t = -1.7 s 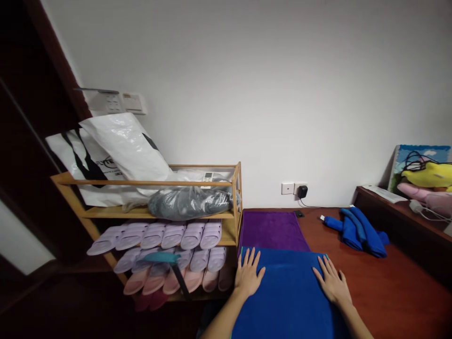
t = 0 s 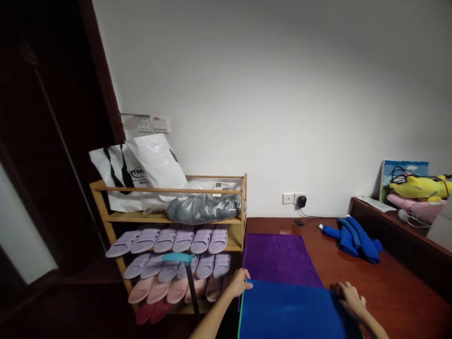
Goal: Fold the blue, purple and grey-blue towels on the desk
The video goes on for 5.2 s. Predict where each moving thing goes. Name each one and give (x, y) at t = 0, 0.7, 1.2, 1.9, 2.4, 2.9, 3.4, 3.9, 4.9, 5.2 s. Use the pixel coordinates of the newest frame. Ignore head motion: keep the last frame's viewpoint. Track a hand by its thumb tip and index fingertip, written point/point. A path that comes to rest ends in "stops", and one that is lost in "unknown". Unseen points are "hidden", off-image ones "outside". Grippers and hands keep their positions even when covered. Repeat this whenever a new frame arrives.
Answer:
grey-blue towel with green trim: (293, 315) (300, 329) (297, 326) (308, 333) (305, 318) (303, 293) (294, 288) (289, 279) (284, 282) (288, 279)
left hand: (250, 289)/(250, 281) (251, 277)/(246, 279) (250, 278)/(244, 282) (251, 284)/(248, 285) (239, 265)/(236, 265) (244, 242)/(239, 242) (249, 231)/(249, 233) (254, 236)/(253, 236) (263, 251)/(260, 242) (276, 278)/(275, 260)
right hand: (340, 300)/(338, 295) (346, 289)/(343, 291) (334, 286)/(335, 293) (370, 306)/(366, 306) (392, 289)/(389, 282) (370, 258)/(369, 260) (334, 243)/(335, 246) (320, 246)/(318, 246) (306, 258)/(311, 250) (298, 281)/(299, 266)

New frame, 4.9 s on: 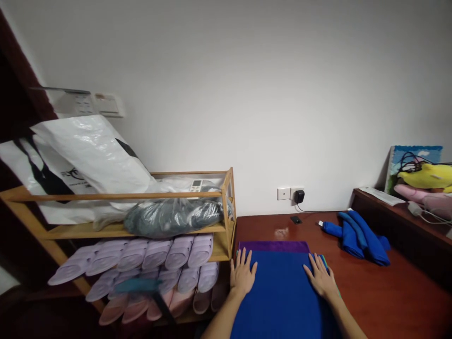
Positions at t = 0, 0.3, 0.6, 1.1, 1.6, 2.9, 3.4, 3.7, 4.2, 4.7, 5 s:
grey-blue towel with green trim: (281, 297) (285, 297) (285, 302) (282, 283) (278, 260) (276, 255) stops
purple towel: (274, 247) (274, 247) (274, 248) (271, 237) (267, 225) (268, 221) stops
bright blue towel with white tag: (350, 239) (350, 239) (350, 239) (350, 239) (350, 239) (350, 239) (360, 236) (354, 251) (332, 308) outside outside
left hand: (255, 263)/(251, 250) (271, 301)/(269, 276) (270, 323)/(272, 293) (268, 316)/(268, 288) (265, 297)/(265, 274) (255, 300)/(256, 278) (256, 300)/(256, 277) (257, 300)/(256, 278) outside/(286, 293) outside/(292, 331) (277, 332)/(278, 335)
right hand: (306, 266)/(311, 254) (297, 300)/(299, 278) (298, 315)/(301, 291) (295, 306)/(299, 284) (286, 285)/(293, 267) (336, 250)/(338, 246) (357, 224)/(357, 226) unknown

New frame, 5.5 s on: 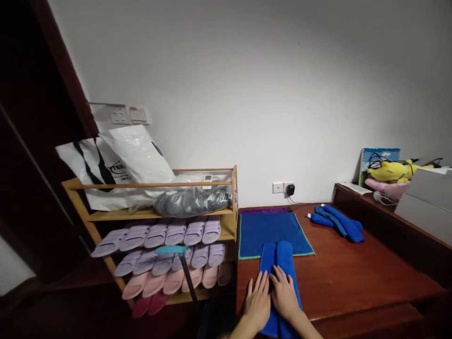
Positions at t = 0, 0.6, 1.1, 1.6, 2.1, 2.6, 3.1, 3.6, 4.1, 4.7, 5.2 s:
bright blue towel with white tag: (278, 285) (296, 289) (291, 297) (298, 294) (298, 290) (308, 290) (310, 291) (308, 291) (308, 286) (305, 277) (299, 269)
left hand: (269, 294)/(272, 275) (268, 294)/(269, 280) (247, 304)/(257, 293) (246, 308)/(252, 286) (273, 290)/(271, 270) (273, 289)/(272, 270) (269, 297)/(269, 277) (244, 261)/(240, 264) (242, 259)/(235, 266) (235, 248)/(230, 258) (236, 237)/(234, 246)
right hand: (275, 292)/(267, 275) (278, 286)/(276, 272) (315, 292)/(311, 277) (351, 276)/(347, 266) (309, 287)/(306, 270) (378, 286)/(372, 271) (395, 280)/(385, 272) (370, 260)/(369, 259) (373, 251)/(373, 251) (373, 240)/(378, 244) (358, 232)/(361, 234)

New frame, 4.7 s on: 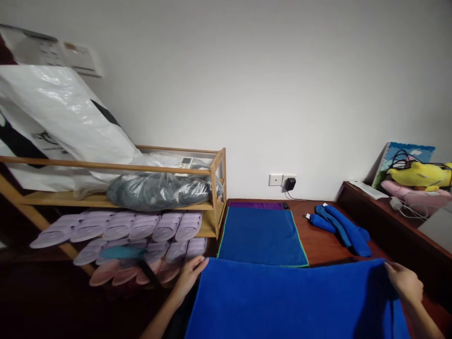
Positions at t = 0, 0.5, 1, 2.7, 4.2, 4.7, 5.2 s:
bright blue towel with white tag: (295, 303) (289, 289) (284, 286) (297, 299) (296, 292) (299, 295) (331, 334)
left hand: (209, 260)/(202, 270) (213, 242)/(211, 251) (219, 250)/(218, 241) (215, 314)/(210, 287) (290, 246)/(287, 239) (295, 239)/(293, 236) (296, 237)/(297, 232)
right hand: (386, 262)/(390, 266) (368, 248)/(370, 250) (341, 253)/(347, 244) (369, 304)/(363, 289) (331, 217)/(326, 211) (338, 272)/(335, 272) outside

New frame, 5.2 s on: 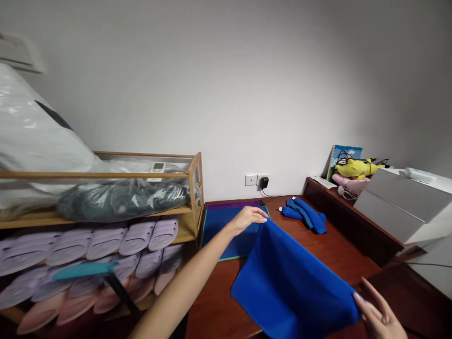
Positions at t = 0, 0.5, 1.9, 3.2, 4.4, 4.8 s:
grey-blue towel with green trim: (230, 235) (230, 235) (230, 235) (235, 218) (235, 268) (271, 246)
purple towel: (234, 204) (234, 204) (234, 204) (232, 203) (238, 229) (239, 226)
bright blue towel with white tag: (293, 285) (292, 272) (238, 297) (239, 271) (241, 312) (242, 308)
left hand: (267, 221)/(268, 218) (243, 220)/(242, 218) (203, 244)/(195, 249) (223, 248)/(220, 236) (205, 286)/(214, 269) (206, 282)/(206, 275)
right hand: (357, 301)/(358, 284) (356, 247)/(355, 240) (278, 231)/(282, 240) (254, 242)/(257, 231) (274, 269)/(268, 261) (274, 268)/(274, 266)

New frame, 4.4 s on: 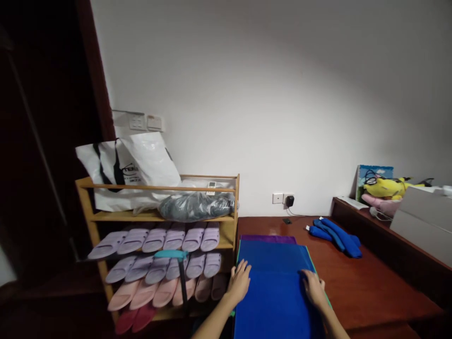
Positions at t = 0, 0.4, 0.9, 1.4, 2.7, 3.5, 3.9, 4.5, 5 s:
grey-blue towel with green trim: (273, 259) (300, 243) (300, 243) (300, 243) (300, 243) (300, 243) (300, 243) (305, 259) (293, 237)
purple towel: (268, 239) (268, 238) (268, 238) (268, 238) (268, 238) (268, 238) (268, 238) (268, 235) (264, 220)
bright blue towel with white tag: (277, 309) (277, 306) (283, 293) (281, 270) (272, 263) (273, 263) (273, 272) (274, 271) (268, 244)
left hand: (246, 278)/(252, 266) (246, 277)/(245, 271) (250, 244)/(248, 244) (248, 221)/(248, 224) (256, 237)/(255, 230) (269, 266)/(268, 250) (268, 282)/(271, 268) (268, 310)/(268, 282) (264, 268)/(264, 253)
right hand: (305, 276)/(298, 270) (305, 276)/(304, 275) (315, 246)/(315, 247) (305, 222)/(307, 226) (286, 232)/(287, 230) (277, 262)/(279, 249) (278, 278)/(279, 266) (284, 301)/(286, 278) (275, 264)/(278, 250)

